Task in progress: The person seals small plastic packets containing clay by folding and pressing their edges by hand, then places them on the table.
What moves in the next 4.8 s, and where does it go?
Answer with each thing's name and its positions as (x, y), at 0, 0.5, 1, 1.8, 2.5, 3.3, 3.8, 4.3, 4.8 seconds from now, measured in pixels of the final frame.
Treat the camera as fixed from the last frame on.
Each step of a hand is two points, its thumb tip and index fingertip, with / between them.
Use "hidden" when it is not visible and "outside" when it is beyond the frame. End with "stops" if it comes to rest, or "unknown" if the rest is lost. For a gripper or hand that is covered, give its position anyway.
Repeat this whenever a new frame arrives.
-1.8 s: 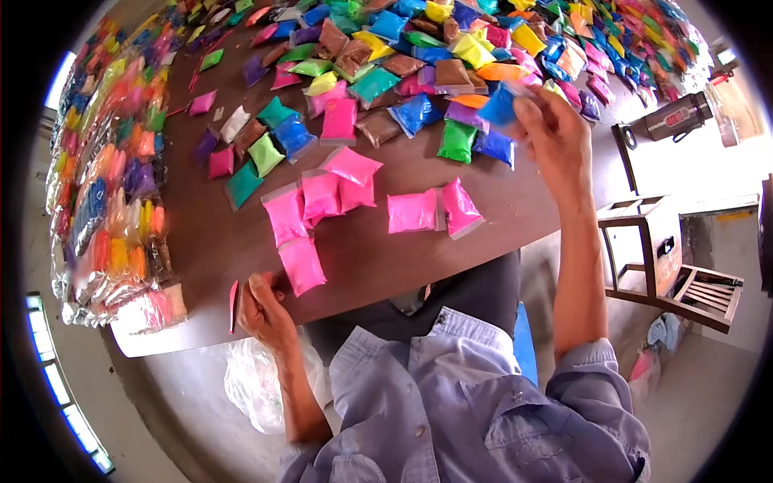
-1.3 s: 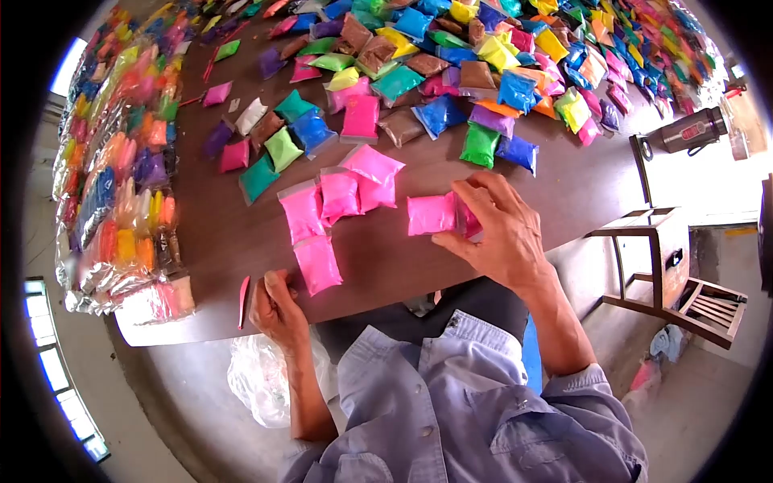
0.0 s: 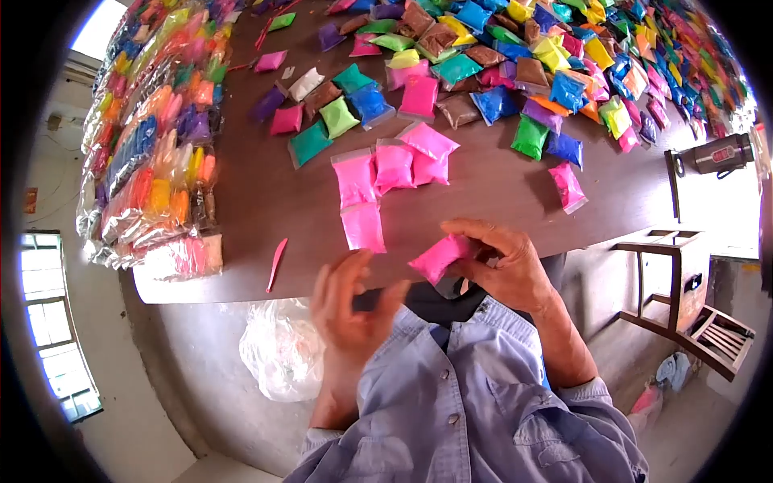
pink clay packet: (440, 257) (432, 267) (433, 264) (443, 234) (449, 276) (520, 223) (586, 201) (617, 187) (622, 179)
pink clay packet: (568, 187) (568, 187) (568, 187) (568, 187) (568, 187) (568, 187) (568, 187) (568, 187) (576, 164)
left hand: (389, 271)/(367, 258) (410, 278)/(413, 277) (379, 265)/(416, 276) (394, 272)/(427, 283) (441, 261)/(443, 273) (525, 210)/(517, 215) (580, 201)/(565, 192) (567, 215)/(566, 201) (545, 245)/(546, 227)
right hand: (454, 269)/(446, 227) (444, 264)/(442, 258) (450, 254)/(446, 257) (464, 222)/(453, 220) (469, 260)/(466, 246) (543, 223)/(547, 215) (602, 189)/(607, 197) (634, 174)/(623, 189) (642, 174)/(627, 183)

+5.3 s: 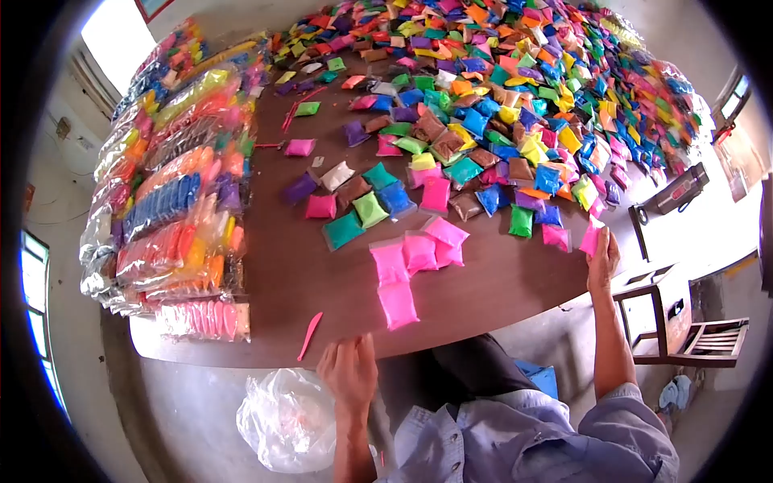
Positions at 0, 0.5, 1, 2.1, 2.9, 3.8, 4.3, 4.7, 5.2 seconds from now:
pink clay packet: (592, 237) (592, 235) (591, 234) (590, 237) (561, 274) (535, 290) (531, 276) stops
left hand: (363, 335)/(360, 337) (353, 342)/(347, 340) (359, 383)/(352, 381) (491, 338)/(482, 335) (559, 276)/(547, 274) (535, 282)/(526, 283) (535, 281)/(526, 286) (524, 272)/(520, 282) (537, 284)/(527, 286)
right hand: (606, 228)/(596, 235) (608, 227)/(597, 228) (607, 225)/(595, 232) (604, 230)/(594, 241) (573, 261)/(572, 272) (542, 275)/(542, 278) stops

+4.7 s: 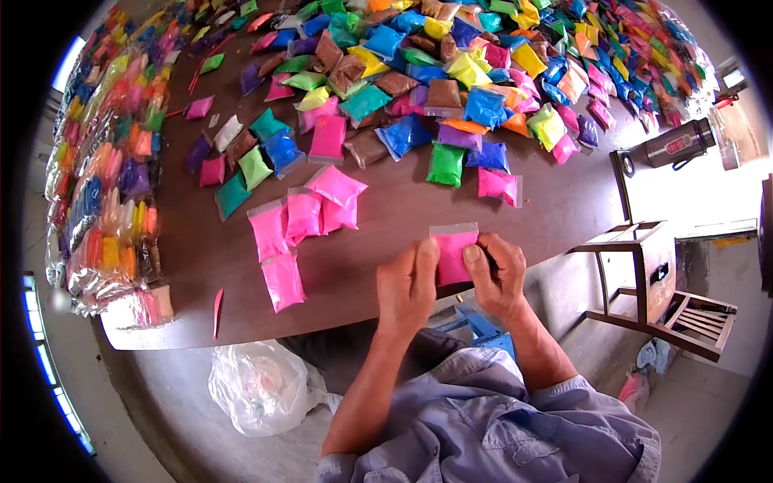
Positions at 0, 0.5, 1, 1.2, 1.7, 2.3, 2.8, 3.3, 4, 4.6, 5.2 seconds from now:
pink clay packet: (453, 254) (453, 250) (459, 245) (462, 246) (456, 258) (452, 268) (451, 268) (453, 268) (451, 260) (455, 247) (456, 234)
left hand: (435, 242)/(435, 253) (456, 260)/(445, 259) (461, 266)/(452, 260) (460, 267)/(450, 259) (450, 261)/(446, 256) (444, 258)/(444, 256) (443, 259)/(442, 258) (437, 257)/(438, 255) (444, 263)/(440, 266) (445, 259)/(441, 257) (450, 264)/(442, 247)

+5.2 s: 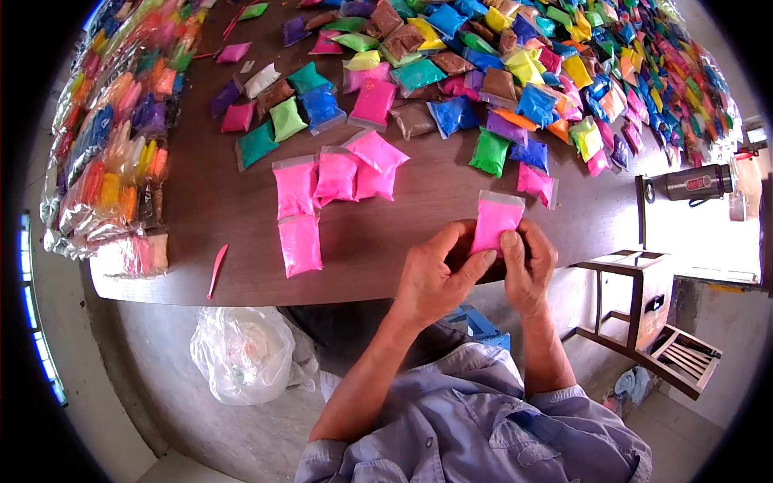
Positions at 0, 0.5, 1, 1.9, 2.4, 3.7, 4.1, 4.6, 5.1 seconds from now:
pink clay packet: (496, 223) (498, 225) (495, 234) (511, 235) (508, 241) (436, 296) (437, 288) (430, 282) (431, 273)
left hand: (486, 252)/(480, 234) (484, 248)/(479, 233) (484, 245)/(481, 235) (496, 332)/(501, 319) (470, 311)/(471, 295) (425, 290)/(425, 283) (424, 280)/(423, 278) (430, 286)/(422, 287) (432, 285)/(422, 284)
right hand: (506, 233)/(503, 236) (506, 234)/(505, 236) (502, 239)/(507, 243) (533, 225)/(527, 242) (527, 227)/(521, 233) (444, 272)/(441, 267) (445, 264)/(442, 261) (444, 261)/(444, 257) (441, 266)/(449, 258)

